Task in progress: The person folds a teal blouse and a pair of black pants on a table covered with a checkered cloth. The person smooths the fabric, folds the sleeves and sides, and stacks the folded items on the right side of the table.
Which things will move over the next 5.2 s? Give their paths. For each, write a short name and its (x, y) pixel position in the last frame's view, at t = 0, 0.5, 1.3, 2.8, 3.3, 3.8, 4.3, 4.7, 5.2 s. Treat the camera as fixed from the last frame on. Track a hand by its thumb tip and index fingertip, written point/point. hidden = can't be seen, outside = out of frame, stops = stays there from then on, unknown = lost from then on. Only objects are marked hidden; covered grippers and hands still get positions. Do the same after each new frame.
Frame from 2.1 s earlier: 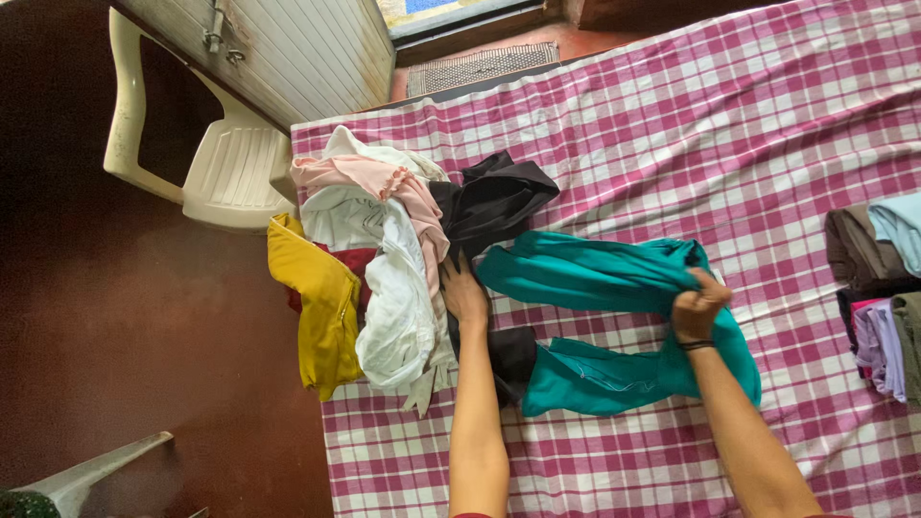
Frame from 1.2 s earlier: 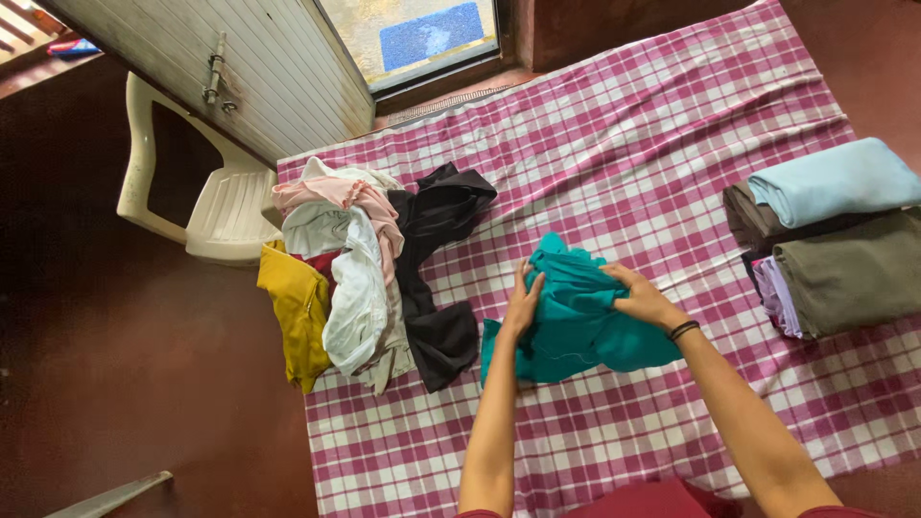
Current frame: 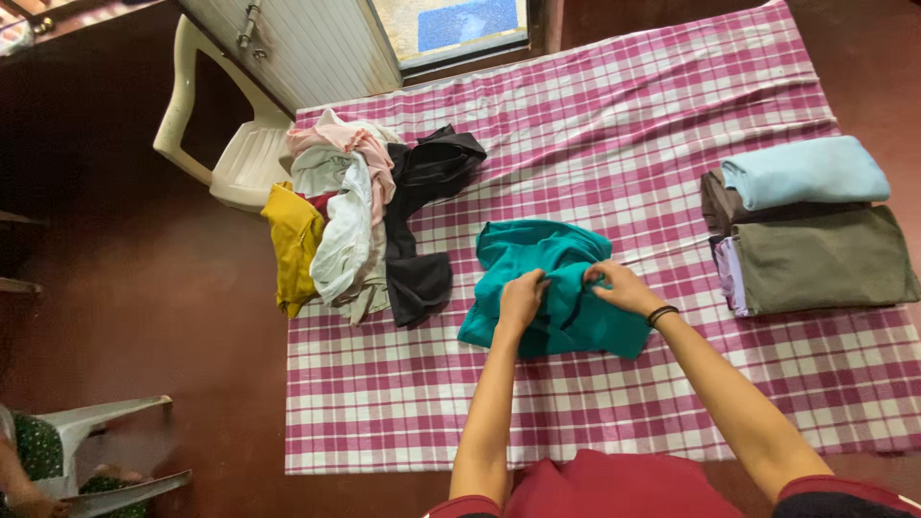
teal blouse: (555, 288) (539, 267) (559, 288) (525, 278) (551, 257) (509, 258) (508, 257) (538, 268) (565, 271)
left hand: (548, 284)/(542, 274) (431, 251)/(435, 255) (476, 242)/(492, 244) (409, 246)/(415, 246) (553, 249)/(519, 227) (554, 235)/(553, 234) (566, 268)/(544, 241) (516, 241)/(513, 239) (492, 253)/(498, 241)
right hand: (590, 295)/(584, 279) (622, 265)/(619, 255) (540, 287)/(529, 272) (659, 240)/(655, 228) (601, 189)/(597, 178) (577, 241)/(578, 210) (575, 240)/(577, 235) (615, 222)/(607, 224) (685, 242)/(676, 223)

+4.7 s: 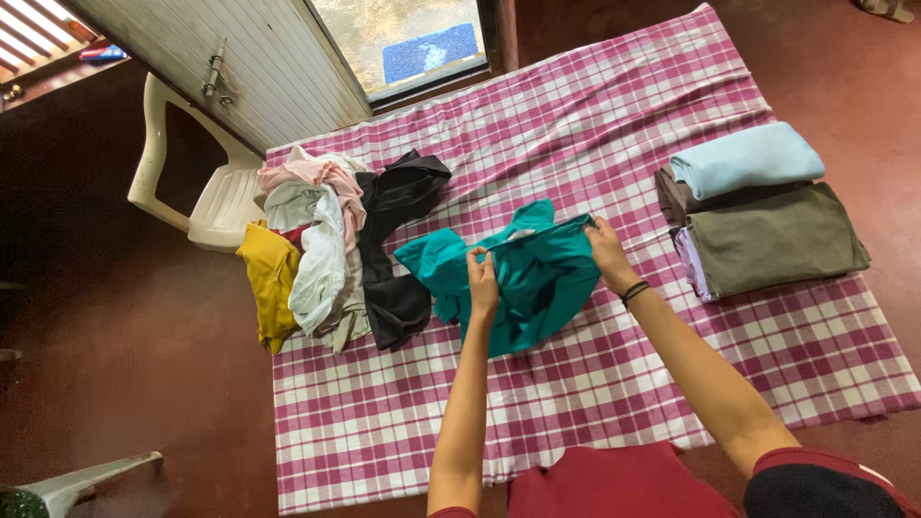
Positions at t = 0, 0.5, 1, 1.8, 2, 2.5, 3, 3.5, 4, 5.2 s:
teal blouse: (515, 276) (541, 275) (545, 267) (526, 206) (526, 209) (529, 224) (536, 224) (539, 218) (543, 217) (549, 231)
left hand: (490, 253)/(488, 251) (469, 267)/(473, 254) (464, 281)/(464, 252) (499, 259)/(476, 252) (490, 260)/(482, 261) (433, 238)/(441, 239) (487, 283)/(474, 276) (428, 236)/(429, 233) (495, 219)/(499, 217) (493, 260)/(490, 267)
right hand: (582, 223)/(576, 226) (650, 234)/(639, 217) (644, 220)/(633, 191) (511, 268)/(522, 279) (515, 258)/(516, 262) (613, 207)/(610, 210) (569, 226)/(579, 227) (668, 142)/(671, 139) (517, 274)/(521, 235) (545, 275)/(532, 259)

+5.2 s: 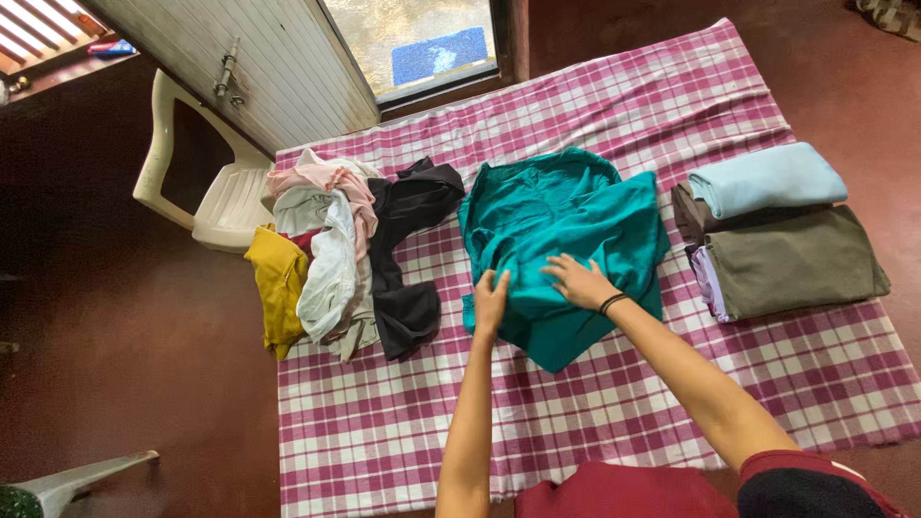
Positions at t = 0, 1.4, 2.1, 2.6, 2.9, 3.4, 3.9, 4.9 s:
left hand: (504, 271)/(500, 279) (496, 263)/(494, 265) (500, 267)/(480, 261) (530, 278)/(526, 267) (525, 276)/(527, 272) (532, 276)/(535, 273) (524, 270)/(525, 266) (507, 262)/(508, 261)
right hand: (556, 289)/(543, 272) (531, 313)/(534, 286) (545, 282)/(542, 269) (545, 279)/(548, 258) (548, 282)/(548, 268) (550, 279)/(551, 270) (541, 279)/(543, 270) (539, 289)/(548, 282)

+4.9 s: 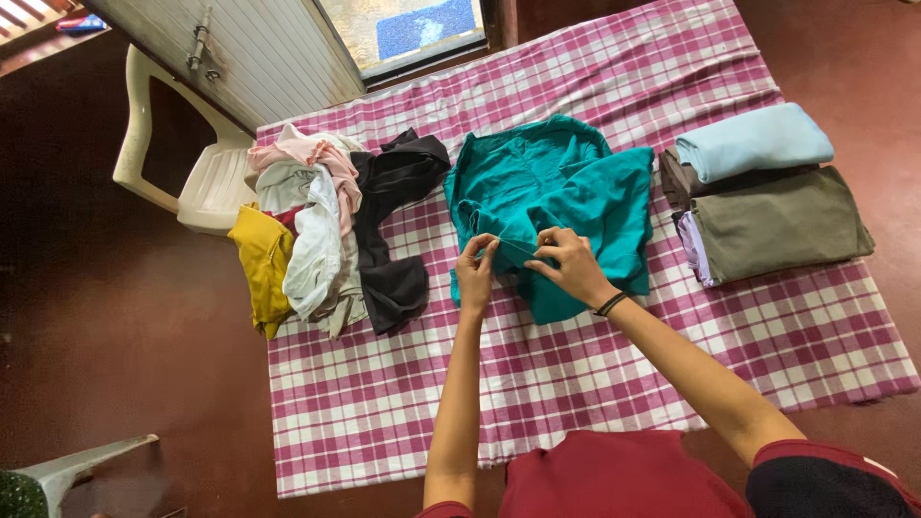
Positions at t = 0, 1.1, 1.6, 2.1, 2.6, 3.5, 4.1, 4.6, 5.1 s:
left hand: (495, 242)/(497, 240) (435, 230)/(436, 224) (392, 251)/(392, 248) (363, 273)/(365, 268) (496, 285)/(490, 284) (541, 263)/(540, 267) (542, 250)/(536, 244) (531, 238)/(533, 227) (528, 254)/(527, 254)
right hand: (528, 267)/(537, 260) (537, 253)/(546, 248) (573, 251)/(573, 244) (598, 213)/(581, 198) (569, 268)/(556, 257) (572, 274)/(556, 268) (569, 258)/(557, 248) (575, 242)/(572, 221) (566, 240)/(562, 229)

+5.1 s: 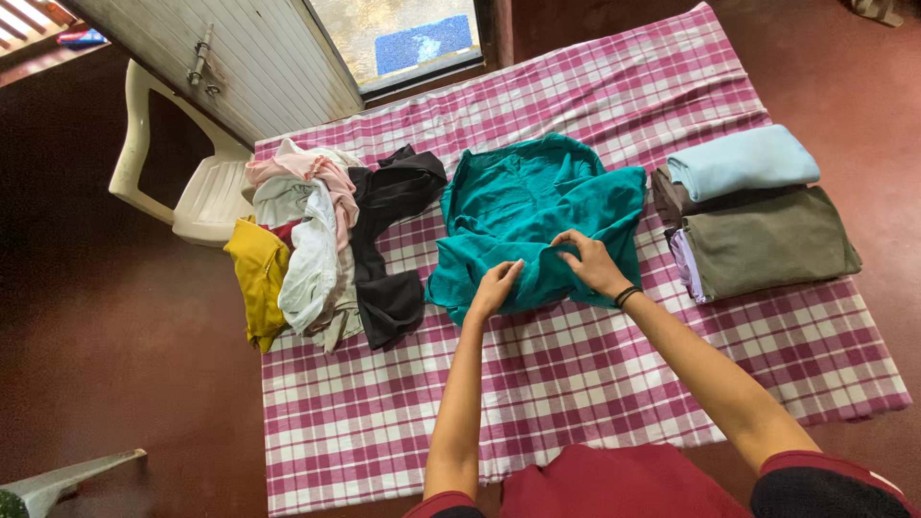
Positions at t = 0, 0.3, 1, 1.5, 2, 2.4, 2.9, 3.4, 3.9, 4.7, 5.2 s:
teal blouse: (538, 227) (534, 228) (536, 227) (537, 228) (539, 228) (537, 229) (539, 229) (541, 229) (536, 228) (538, 229) (539, 253)
left hand: (521, 268)/(520, 267) (529, 283)/(521, 279) (532, 264)/(531, 259) (538, 265)/(540, 259) (546, 267)/(536, 254) (540, 264)/(535, 258) (524, 270)/(515, 275) (495, 268)/(489, 271) (506, 264)/(502, 254) (500, 259)/(493, 263) (516, 368)/(503, 349)
right hand: (559, 254)/(556, 244) (557, 262)/(560, 255) (549, 267)/(549, 261) (550, 265)/(553, 254) (550, 256)/(553, 249) (554, 251)/(552, 246) (605, 193)/(605, 189) (663, 159)/(667, 155) (565, 229)/(559, 197) (556, 232)/(549, 220) (585, 343)/(583, 343)

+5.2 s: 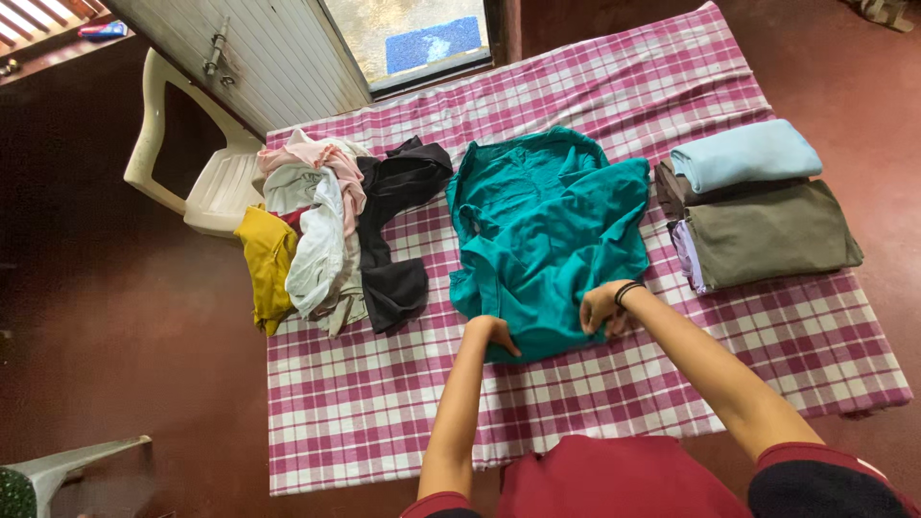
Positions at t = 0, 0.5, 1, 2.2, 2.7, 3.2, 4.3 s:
teal blouse: (547, 245) (551, 260) (550, 258) (545, 280) (537, 243) (545, 298) (541, 298)
left hand: (520, 357)/(508, 339) (510, 250)/(501, 229) (515, 244)/(515, 239) (459, 223)/(449, 220) (445, 172)/(441, 168) (502, 233)/(497, 226) (455, 256)/(446, 254)
right hand: (590, 335)/(588, 335) (583, 231)/(580, 209) (578, 217)/(574, 210) (587, 181)/(599, 169) (578, 125)/(587, 120) (535, 213)/(530, 203) (556, 195)/(555, 174)

